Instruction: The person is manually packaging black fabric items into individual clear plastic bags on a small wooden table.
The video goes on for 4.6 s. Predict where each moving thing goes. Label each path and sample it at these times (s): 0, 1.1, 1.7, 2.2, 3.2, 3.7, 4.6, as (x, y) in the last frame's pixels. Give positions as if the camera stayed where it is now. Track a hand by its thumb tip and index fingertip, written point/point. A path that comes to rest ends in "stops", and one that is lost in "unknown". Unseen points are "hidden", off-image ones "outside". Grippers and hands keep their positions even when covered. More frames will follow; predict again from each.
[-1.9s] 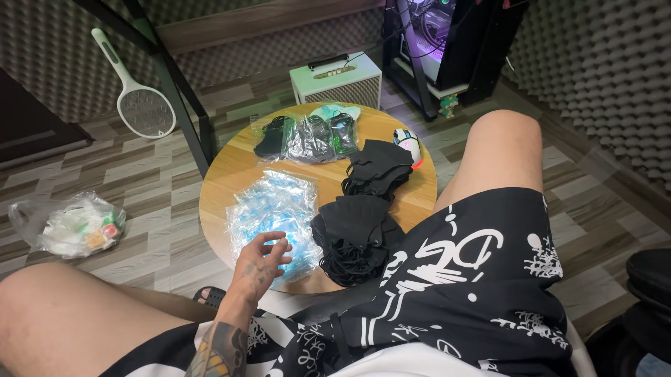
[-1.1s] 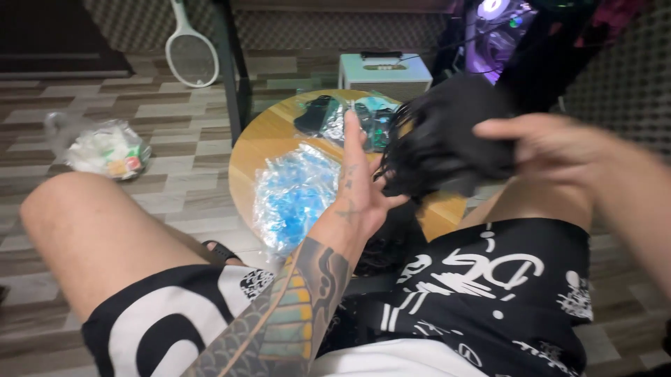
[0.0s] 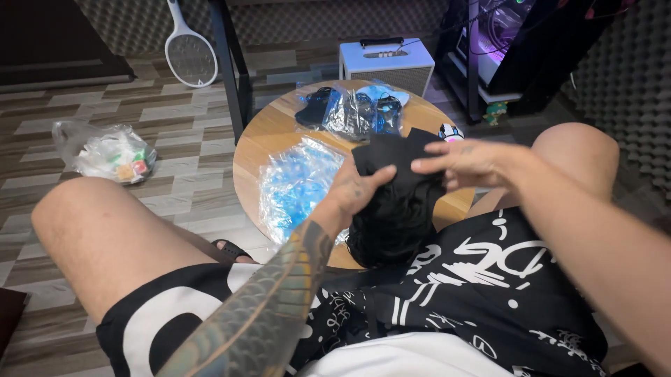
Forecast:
bundle of black face masks: (398, 173) (358, 236) stops
stack of black face masks: hidden (397, 181) (342, 195) (321, 195) (324, 199) (314, 190) (327, 190)
black face mask: hidden hidden hidden (389, 188) (395, 187) (372, 182) hidden
left hand: (407, 169)/(375, 154) (331, 200)/(331, 191) (329, 180)/(331, 183) (309, 179)/(310, 181) (309, 185)/(312, 183) (294, 173)/(309, 178) (329, 185)/(329, 186)
right hand: (407, 167)/(424, 149) (410, 178)/(413, 164) (395, 165)/(392, 160) (405, 196)/(413, 179) (423, 182)/(428, 174) (396, 167)/(398, 160) (380, 168)/(381, 161)

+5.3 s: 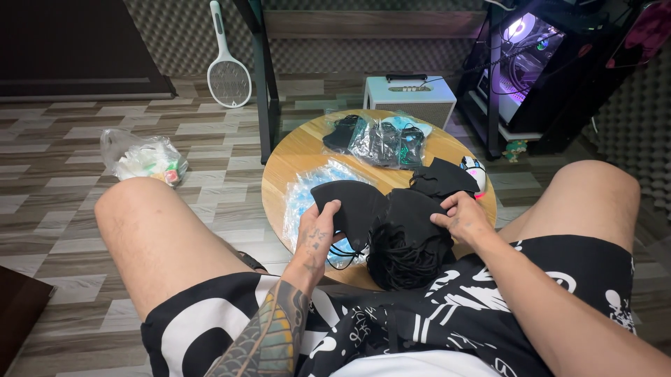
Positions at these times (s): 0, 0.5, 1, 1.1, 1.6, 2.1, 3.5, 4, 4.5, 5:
stack of black face masks: (350, 205) (349, 207) (340, 199) (344, 202) (369, 212) (377, 213) (342, 198) (350, 204) (349, 202) (377, 215)
black face mask: (415, 212) (421, 209) (390, 207) (378, 210) hidden hidden hidden hidden hidden hidden
black face mask: hidden hidden hidden hidden hidden hidden (411, 212) (415, 209) (377, 207) hidden
left hand: (342, 198)/(345, 201) (338, 199)/(344, 200) (347, 197)/(353, 202) (354, 195)/(361, 204) (342, 181)/(364, 193) (342, 183)/(353, 177) (333, 197)/(336, 202) (343, 199)/(345, 202) (361, 199)/(365, 206) (374, 198)/(382, 209)
right hand: (436, 219)/(445, 208) (448, 204)/(452, 199) (421, 193)/(419, 189) (403, 197)/(405, 192) (396, 198)/(397, 195) (394, 189)/(386, 187) (422, 224)/(431, 203) (435, 202)/(438, 199) (396, 191)/(394, 189) (388, 194)/(395, 187)

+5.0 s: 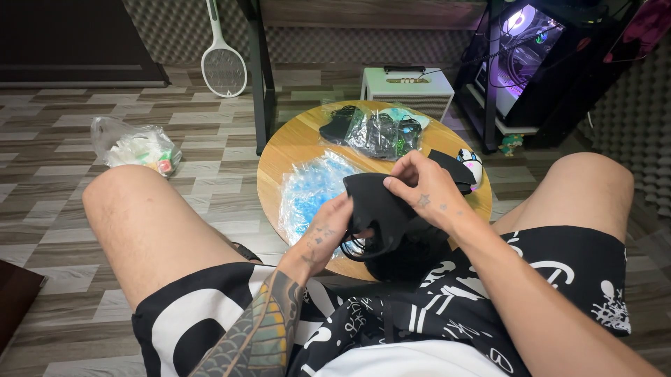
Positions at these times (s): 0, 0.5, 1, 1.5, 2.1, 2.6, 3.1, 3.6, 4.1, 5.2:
stack of black face masks: (375, 205) (374, 203) (380, 204) (368, 192) (348, 188) (349, 187) (348, 189) (343, 182) (361, 198) (379, 203)
black face mask: hidden hidden hidden hidden (405, 204) (409, 203) (415, 200) (392, 206) (375, 200) hidden
left hand: (373, 188)/(380, 199) (363, 184)/(373, 194) (346, 173)/(353, 170) (362, 186)/(365, 195) (341, 184)/(347, 190) (340, 186)/(346, 190) (342, 185)/(346, 189) (361, 187)/(365, 196) (376, 188)/(381, 201) (341, 173)/(352, 168)
right hand: (386, 185)/(393, 177) (387, 171)/(380, 173) (395, 175)/(383, 173) (392, 162)/(385, 163) (416, 213)/(429, 194) (422, 208)/(434, 191) (440, 187)/(435, 181) (402, 180)/(401, 175) (387, 176)/(388, 174) (398, 175)/(386, 171)

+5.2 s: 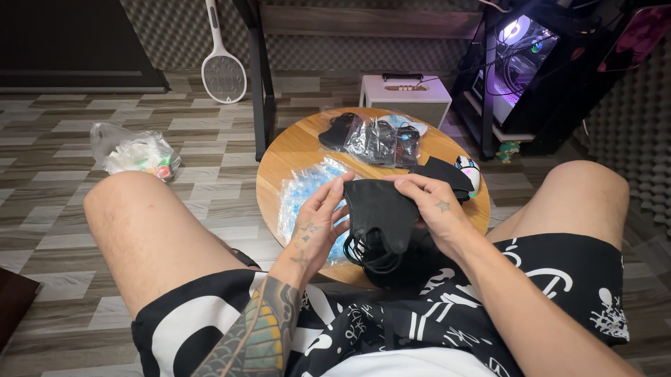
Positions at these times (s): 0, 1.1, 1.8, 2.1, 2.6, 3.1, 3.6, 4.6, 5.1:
stack of black face masks: (380, 210) (370, 202) (346, 194) (346, 195) (343, 195) (350, 197) (371, 208) (375, 209) (350, 197)
black face mask: hidden hidden (406, 209) (406, 209) (418, 208) (376, 210) hidden hidden hidden
left hand: (342, 181)/(352, 176) (367, 197)/(370, 205) (339, 190)/(339, 191) (341, 191)/(340, 192) (337, 193)/(336, 195) (373, 201)/(372, 209) (373, 194)/(378, 213) (386, 215)/(382, 213) (344, 193)/(346, 198)
right hand: (398, 183)/(385, 179) (395, 167)/(383, 169) (416, 219)/(426, 200) (418, 217)/(430, 200) (439, 189)/(439, 186) (382, 186)/(387, 182) (381, 185)/(387, 180) (394, 180)/(386, 177) (419, 209)/(427, 199)

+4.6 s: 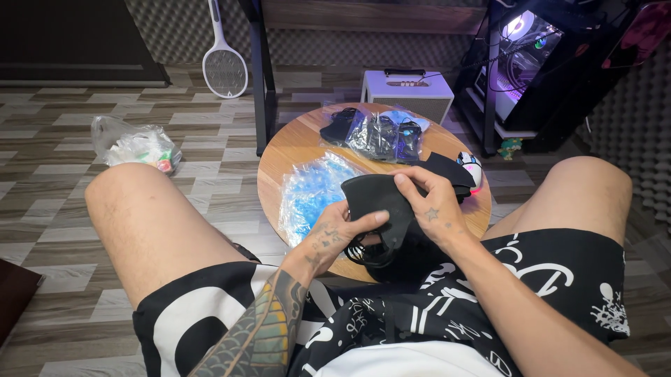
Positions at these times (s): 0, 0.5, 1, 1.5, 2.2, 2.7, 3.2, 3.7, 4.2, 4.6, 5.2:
stack of black face masks: (377, 203) (352, 192) (353, 191) (351, 191) (356, 197) (371, 199) (379, 199) (372, 203) (368, 198) (349, 195) (348, 197)
black face mask: hidden (405, 207) (405, 207) (426, 200) (373, 200) hidden hidden hidden hidden hidden hidden
left hand: (388, 210)/(384, 208) (346, 188)/(347, 193) (347, 190)/(348, 191) (345, 188)/(346, 190) (374, 196)/(371, 206) (361, 179)/(365, 189) (342, 168)/(351, 163) (333, 166)/(346, 162) (369, 189)/(371, 198) (345, 189)/(343, 193) (345, 189)/(343, 195)
right hand: (396, 174)/(388, 172) (420, 205)/(429, 195) (419, 218)/(431, 200) (454, 186)/(452, 181) (387, 180)/(391, 177) (385, 177)/(388, 168) (399, 172)/(389, 170) (387, 180)/(376, 176) (385, 165)/(377, 162) (419, 210)/(427, 197) (417, 215)/(429, 199)

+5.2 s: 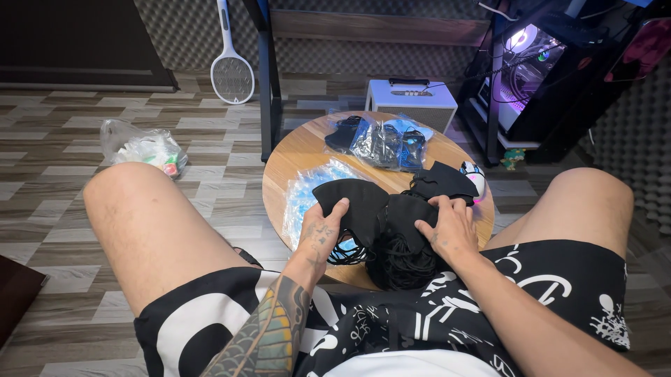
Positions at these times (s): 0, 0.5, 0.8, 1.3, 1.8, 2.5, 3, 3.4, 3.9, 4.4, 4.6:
stack of black face masks: (352, 203) (351, 203) (353, 205) (375, 215) (378, 211) (352, 200) (348, 199) (338, 193) (361, 204) (371, 204) (375, 208)
black face mask: (409, 215) (422, 201) (373, 210) hidden hidden hidden hidden hidden hidden hidden hidden
black face mask: hidden hidden hidden hidden hidden (411, 216) (418, 210) (373, 211) (373, 206) hidden hidden
left hand: (350, 196)/(348, 201) (346, 195)/(345, 203) (369, 196)/(368, 206) (355, 172)/(377, 197) (387, 205)/(381, 211) (354, 201)/(350, 204) (349, 199)/(343, 203) (360, 201)/(359, 203) (382, 203)/(380, 209) (364, 188)/(369, 191) (358, 174)/(359, 180)
right hand: (420, 223)/(433, 207) (437, 184)/(437, 178) (390, 192)/(391, 185) (390, 197)/(392, 188) (391, 184)/(388, 186) (421, 227)/(436, 207) (442, 200)/(442, 194) (388, 185)/(387, 179) (384, 181)/(387, 178) (390, 173)/(386, 175) (398, 176)/(389, 180)

